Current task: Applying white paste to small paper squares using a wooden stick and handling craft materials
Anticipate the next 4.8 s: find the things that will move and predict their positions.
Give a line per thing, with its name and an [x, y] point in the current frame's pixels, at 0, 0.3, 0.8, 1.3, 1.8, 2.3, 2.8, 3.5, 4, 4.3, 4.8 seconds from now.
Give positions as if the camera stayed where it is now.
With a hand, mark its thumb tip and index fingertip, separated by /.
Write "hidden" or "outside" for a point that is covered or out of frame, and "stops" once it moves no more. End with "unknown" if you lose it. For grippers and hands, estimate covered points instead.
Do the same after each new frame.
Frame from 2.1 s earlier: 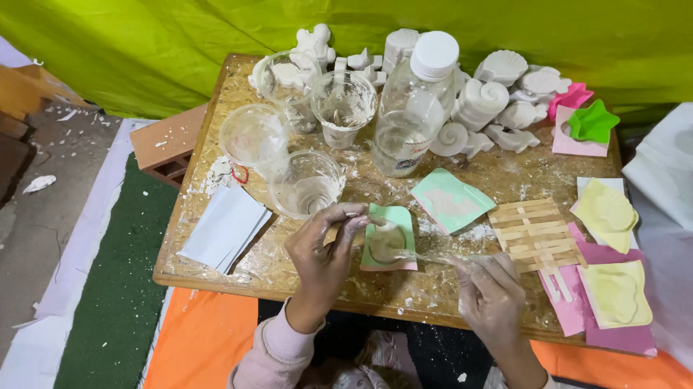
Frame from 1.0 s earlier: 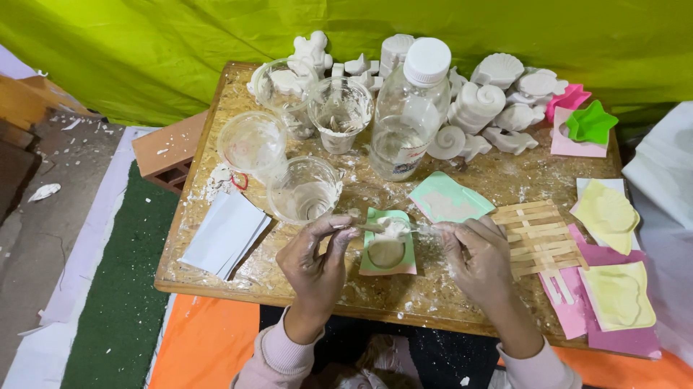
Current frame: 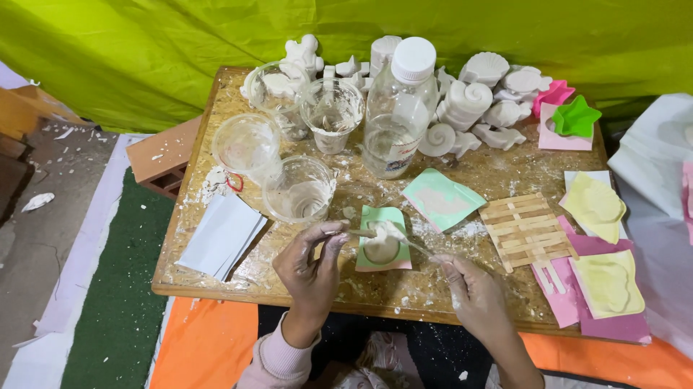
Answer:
wooden craft stick: [356, 231] [354, 231] [351, 231] [357, 226] [355, 225] [357, 224] [359, 222] stops
clear plastic spoon: [414, 245] [411, 245] [412, 245] [409, 249] [406, 247] [407, 244] [408, 238] [409, 234] [409, 228] [410, 228] [413, 221]
left hand: [341, 232]/[338, 226] [339, 232]/[336, 227] [331, 234]/[328, 230] [346, 226]/[342, 220] [346, 226]/[341, 219] [344, 224]/[339, 218] [347, 223]/[344, 216] stops
right hand: [446, 267]/[433, 257] [441, 266]/[428, 255] [450, 260]/[436, 248] [438, 265]/[438, 259] [433, 255]/[435, 255] [437, 246]/[431, 234] [441, 239]/[443, 240] [439, 228]/[432, 221] [438, 214]/[433, 212] [437, 218]/[430, 212] [434, 218]/[440, 224]

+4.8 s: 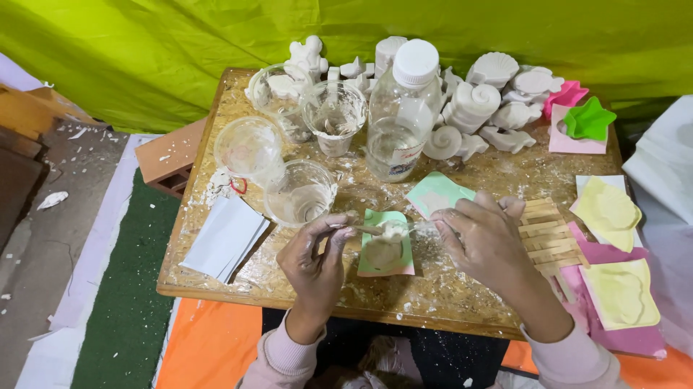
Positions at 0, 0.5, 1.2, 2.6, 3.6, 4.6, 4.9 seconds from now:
wooden craft stick: [364, 229] [355, 245] [363, 246] [374, 236] [300, 249] hidden hidden
clear plastic spoon: [417, 227] [418, 230] [429, 237] [429, 244] [423, 246] [424, 246] [422, 251]
left hand: [350, 226]/[343, 219] [343, 243]/[337, 234] [351, 241]/[347, 233] [368, 220]/[365, 207] [255, 282]/[253, 278] [284, 240]/[280, 246] [349, 264]/[343, 244]
right hand: [438, 225]/[444, 230] [439, 233]/[448, 235] [462, 245]/[464, 242] [465, 250]/[467, 258] [458, 263]/[462, 282] [448, 257]/[460, 281] [441, 258]/[457, 288]

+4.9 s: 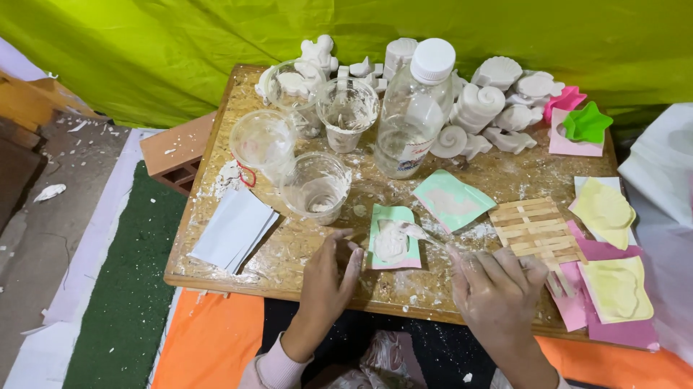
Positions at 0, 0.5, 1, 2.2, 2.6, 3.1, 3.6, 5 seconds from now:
clear plastic spoon: [432, 240] [433, 243] [441, 250] [429, 252] [447, 240] [425, 191] [325, 168] [327, 151]
left hand: [360, 253]/[353, 234] [369, 249]/[372, 238] [372, 239]/[380, 230] [383, 236]/[388, 227] [359, 228]/[368, 222] [354, 235]/[361, 228] [337, 234]/[324, 235] [321, 210]/[286, 180]
right hand: [450, 246]/[466, 275] [452, 251]/[460, 277] [468, 276]/[463, 260] [462, 284]/[448, 279] [500, 263]/[484, 259] [511, 221]/[484, 213] [344, 153]/[330, 157] [358, 85]/[360, 94]

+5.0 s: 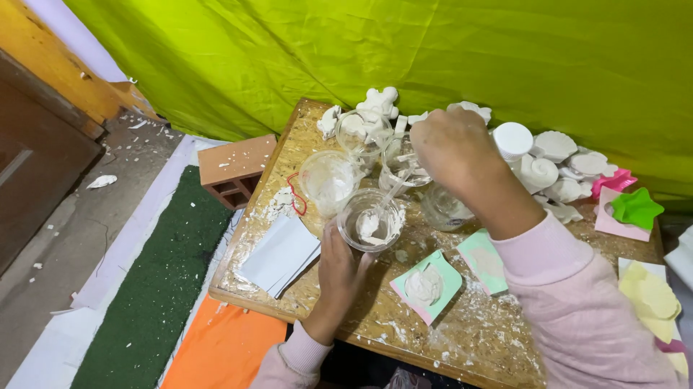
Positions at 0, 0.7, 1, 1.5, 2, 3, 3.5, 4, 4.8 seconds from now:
wooden craft stick: hidden [476, 284] [441, 307] [443, 299] [449, 289] [445, 297] [438, 292] [442, 297] [446, 286]
left hand: [370, 252]/[344, 219] [394, 280]/[390, 263] [401, 278]/[403, 272] [401, 277]/[402, 270] [401, 277]/[404, 272] [400, 276]/[403, 271] [400, 272]/[404, 269] [398, 269]/[401, 265] [413, 305]/[399, 311]
right hand: [432, 147]/[431, 154] [496, 310]/[493, 292] [455, 325]/[455, 315] [459, 318]/[457, 316] [472, 313]/[471, 308] [465, 319]/[460, 314] [462, 308]/[452, 305] [468, 302]/[457, 301] [462, 304]/[456, 283]

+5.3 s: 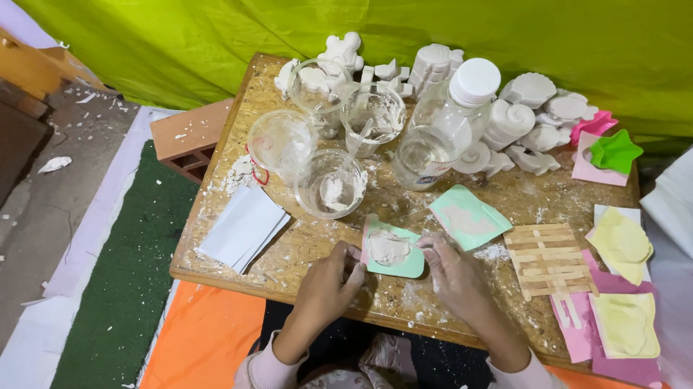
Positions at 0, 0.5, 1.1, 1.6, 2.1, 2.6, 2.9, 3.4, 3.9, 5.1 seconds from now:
wooden craft stick: [409, 241] [408, 245] [401, 246] [399, 252] [399, 253] [403, 251] [413, 257] [413, 266] [405, 269] [400, 261]
left hand: [363, 265]/[355, 260] [359, 264]/[366, 240] [358, 256]/[370, 235] [355, 250]/[371, 231] [356, 241]/[366, 231] [363, 228]/[362, 223] [361, 230]/[354, 238] [368, 256]/[369, 245] [364, 246]/[376, 227] [362, 251]/[350, 251]
right hand: [433, 252]/[423, 244] [431, 262]/[431, 248] [428, 267]/[426, 253] [427, 274]/[426, 261] [433, 278]/[423, 257] [436, 276]/[436, 251] [445, 276]/[447, 253] [453, 288]/[440, 269] [450, 292]/[429, 268] [441, 283]/[420, 260]

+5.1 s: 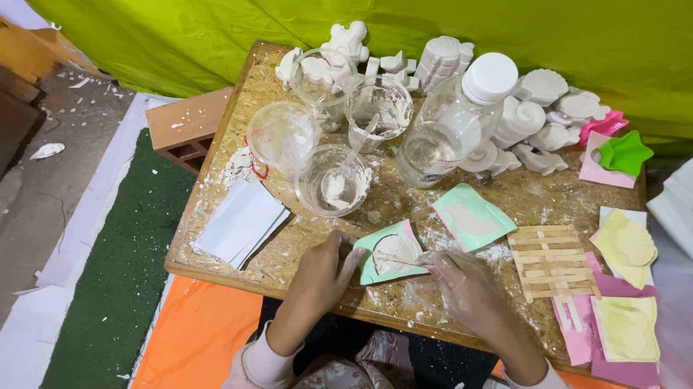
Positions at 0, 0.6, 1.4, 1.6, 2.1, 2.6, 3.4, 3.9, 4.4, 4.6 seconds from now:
wooden craft stick: [401, 260] [401, 265] [399, 247] [403, 253] [406, 247] [406, 248] [410, 240] [409, 240] [400, 235] [393, 242]
left hand: [363, 251]/[350, 250] [357, 240]/[368, 230] [358, 230]/[367, 221] [357, 241]/[360, 231] [366, 223]/[372, 220] [372, 277]/[365, 265] [356, 259]/[368, 238] [354, 251]/[366, 232] [357, 230]/[366, 221] [356, 226]/[365, 220]
right hand: [442, 283]/[421, 259] [443, 281]/[431, 258] [430, 261]/[418, 248] [435, 262]/[423, 252] [447, 259]/[427, 243] [448, 268]/[431, 237] [444, 260]/[432, 238] [437, 244]/[422, 241] [430, 246]/[418, 239] [425, 253]/[413, 246]

